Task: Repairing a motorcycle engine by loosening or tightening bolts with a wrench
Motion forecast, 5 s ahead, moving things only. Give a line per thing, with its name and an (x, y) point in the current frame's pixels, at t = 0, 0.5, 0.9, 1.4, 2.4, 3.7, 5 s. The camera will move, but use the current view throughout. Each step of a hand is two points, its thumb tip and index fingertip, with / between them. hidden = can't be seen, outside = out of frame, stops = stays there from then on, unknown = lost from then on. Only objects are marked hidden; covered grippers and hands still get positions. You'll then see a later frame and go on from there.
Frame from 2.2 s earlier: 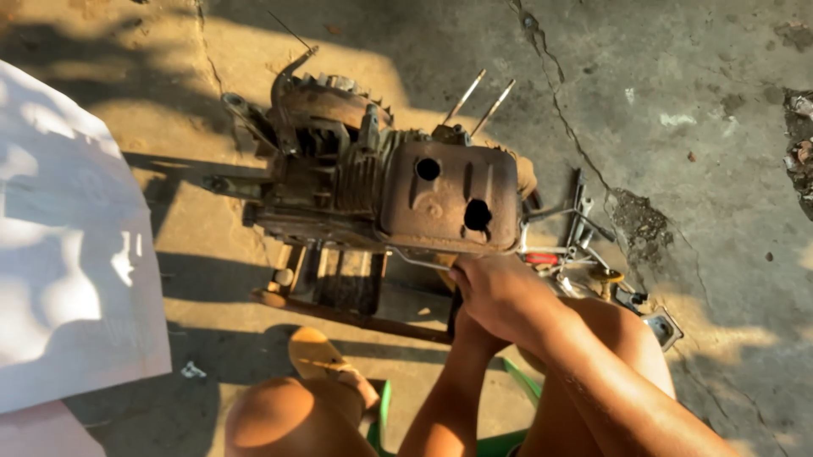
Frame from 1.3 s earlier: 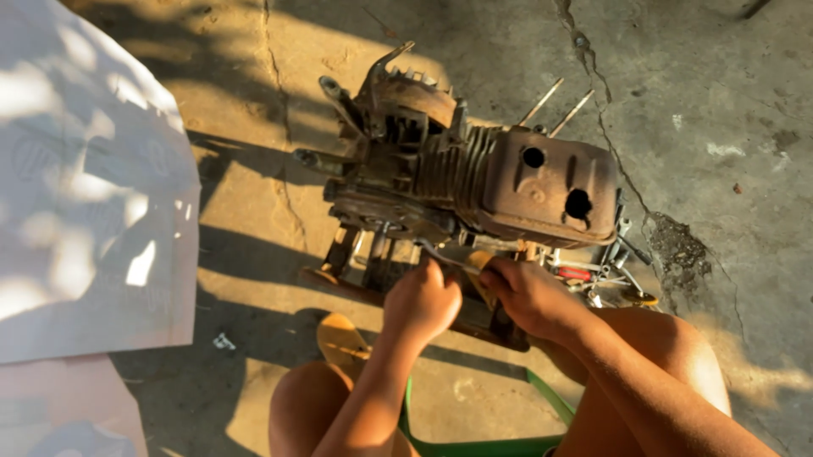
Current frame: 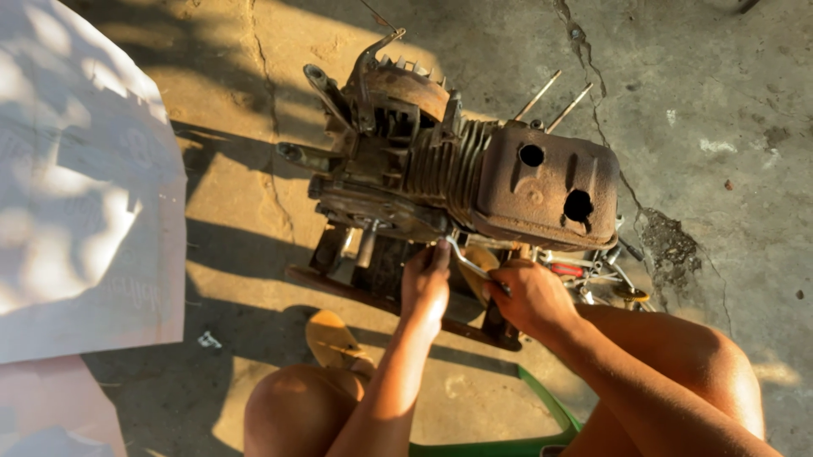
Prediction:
silver offset ring wrench: (489, 278) (486, 280) (487, 272) (489, 271) (464, 286) (498, 242) (485, 252)
left hand: (444, 246)/(452, 258) (440, 241)/(450, 250) (441, 244)/(446, 248) (444, 243)/(444, 240) (473, 258)/(468, 247) (464, 239)/(454, 245) (448, 231)/(440, 235)
right hand: (487, 289)/(491, 289) (484, 295)/(490, 296) (488, 289)/(504, 292) (503, 281)/(503, 289) (433, 317)/(429, 276) (522, 238)/(503, 239) (493, 250)/(480, 249)

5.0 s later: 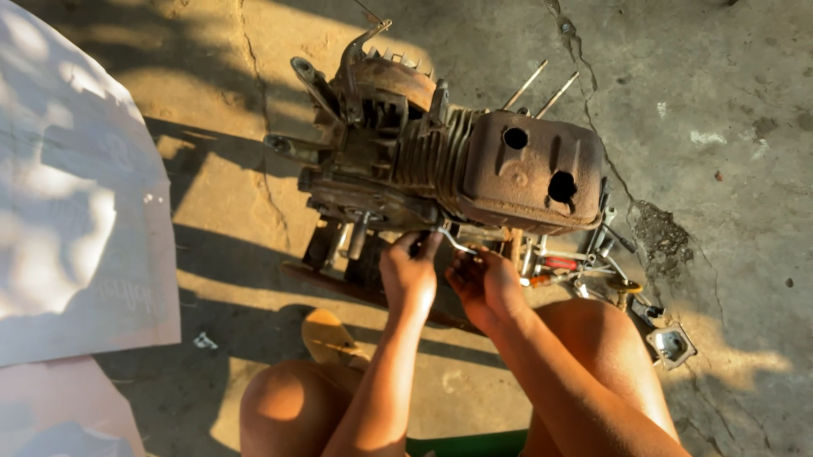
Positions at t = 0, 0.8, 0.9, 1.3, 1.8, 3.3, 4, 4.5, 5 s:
silver offset ring wrench: (476, 254) (475, 260) (476, 261) (481, 256) (479, 259) (490, 257) (489, 255) (490, 257) (491, 261)
left hand: (439, 233)/(431, 237) (437, 236)/(430, 240) (437, 236)/(432, 240) (439, 238)/(435, 238) (430, 242)/(440, 245) (428, 234)/(439, 245) (432, 236)/(432, 245) (434, 233)/(433, 242) (417, 237)/(432, 244)
right hand: (484, 251)/(471, 250) (485, 254)/(470, 254) (484, 254)/(466, 255) (499, 247)/(484, 246) (455, 249)/(453, 249) (508, 251)/(487, 247) (504, 250)/(484, 244) (500, 252)/(481, 247) (469, 247)/(464, 246)

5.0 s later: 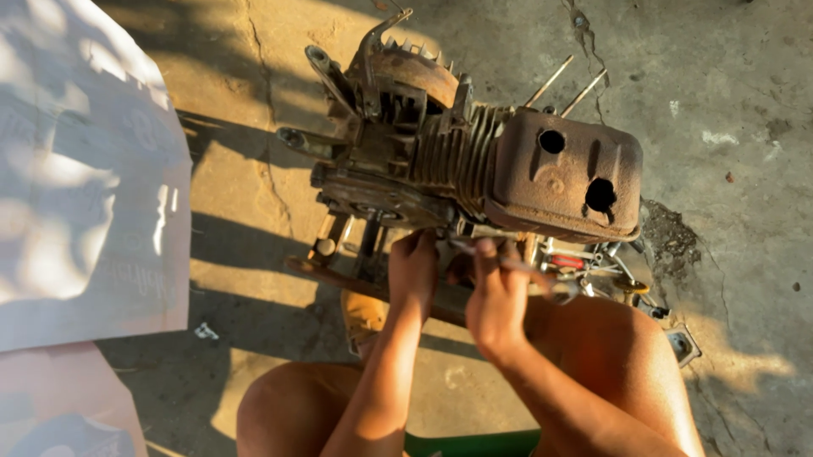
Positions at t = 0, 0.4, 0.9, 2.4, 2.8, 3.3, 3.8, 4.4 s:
silver offset ring wrench: (508, 263) (498, 255) (504, 254) (511, 252) (506, 254) (487, 257) (501, 247) (510, 255)
left hand: (430, 234)/(444, 243) (440, 229)/(444, 244) (450, 231)/(445, 237) (449, 239)/(455, 236) (448, 231)/(449, 228) (452, 234)/(454, 244) (449, 227)/(452, 239) (455, 229)/(453, 231)
right hand: (486, 247)/(480, 246) (511, 251)/(497, 250) (512, 244)/(497, 243) (529, 236)/(510, 253) (525, 240)/(503, 254) (499, 251)/(483, 250) (514, 235)/(497, 241) (498, 240)/(500, 251)

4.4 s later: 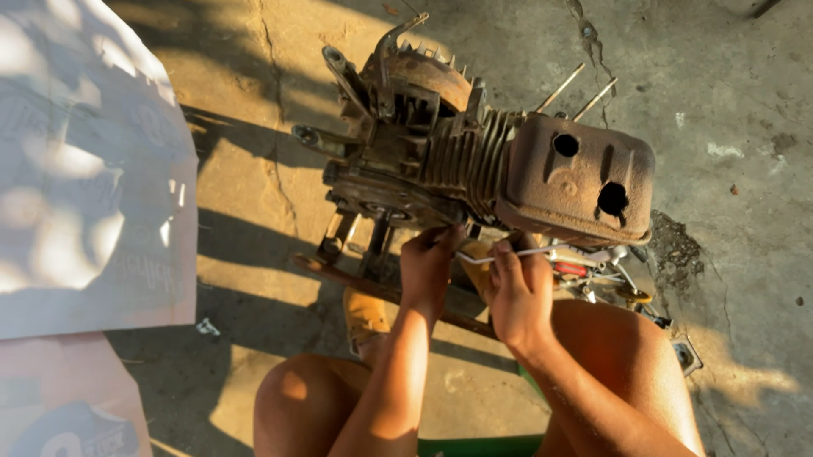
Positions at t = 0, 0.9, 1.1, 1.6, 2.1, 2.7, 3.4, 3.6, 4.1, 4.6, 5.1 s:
silver offset ring wrench: (513, 254) (498, 271) (470, 301) (459, 327) (459, 308) (458, 307) (460, 310) (458, 308) (467, 274) (463, 283) (442, 231)
left hand: (458, 228)/(455, 230) (456, 230)/(456, 230) (448, 231)/(448, 234) (455, 234)/(451, 233) (460, 233)/(450, 236) (456, 236)/(450, 241) (453, 239)/(449, 240) (448, 242)/(451, 238) (374, 219)/(355, 220) (341, 197)/(332, 211) (335, 212)/(338, 224)
right hand: (502, 239)/(503, 250) (470, 271)/(475, 281) (461, 309)/(468, 300) (450, 336)/(466, 344) (453, 316)/(469, 319) (443, 317)/(472, 321) (446, 317)/(468, 319) (444, 318)/(465, 318) (450, 266)/(446, 278) (453, 266)/(445, 278) (427, 229)/(413, 233)

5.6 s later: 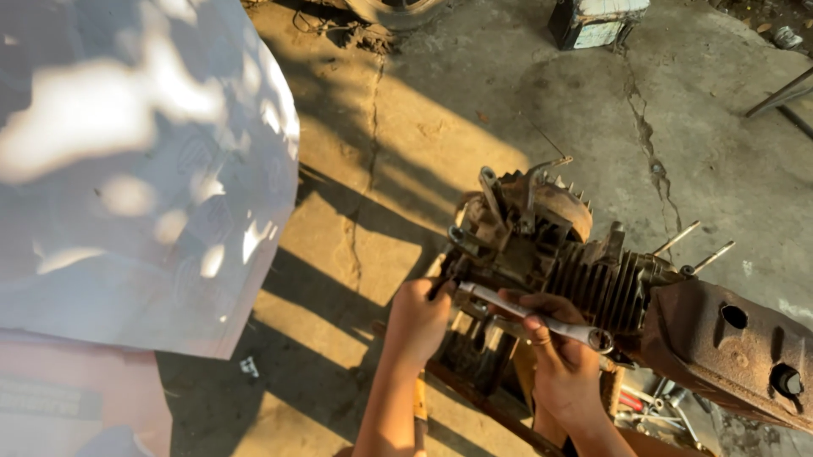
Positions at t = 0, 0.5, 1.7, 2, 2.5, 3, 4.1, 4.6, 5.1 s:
silver offset ring wrench: (533, 317) (527, 324) (501, 315) (498, 314) (533, 317) (517, 330) (528, 319) (524, 312) (497, 329)
left hand: (448, 292)/(450, 303) (446, 291)/(449, 297) (452, 281)/(449, 287) (461, 280)/(451, 285) (455, 283)/(453, 289) (449, 280)/(444, 289) (454, 284)/(449, 296) (458, 283)/(459, 290) (484, 310)/(474, 322)
right hand: (528, 322)/(524, 307) (530, 340)/(524, 331) (527, 328)/(515, 342) (524, 326)/(510, 335) (557, 319)/(548, 324) (544, 344)/(526, 326) (571, 332)/(565, 345) (532, 331)/(536, 319) (520, 354)/(516, 352)

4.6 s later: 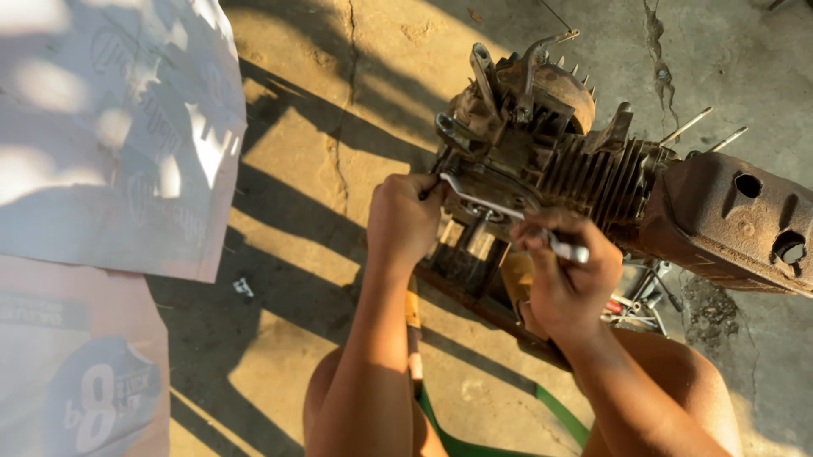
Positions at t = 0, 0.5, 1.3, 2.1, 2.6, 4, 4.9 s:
silver offset ring wrench: (512, 213) (484, 240) (503, 285) (537, 278) (538, 272) (533, 278) (529, 274)
left hand: (444, 193)/(445, 201) (470, 216)/(460, 233) (482, 263)/(473, 277) (503, 244)/(495, 243) (494, 246)/(492, 250) stops
right hand: (520, 231)/(525, 222) (508, 267)/(504, 265) (514, 292)/(518, 306) (552, 286)/(553, 303) (550, 284)/(548, 287) (536, 286)/(534, 282) (534, 286)/(531, 288)

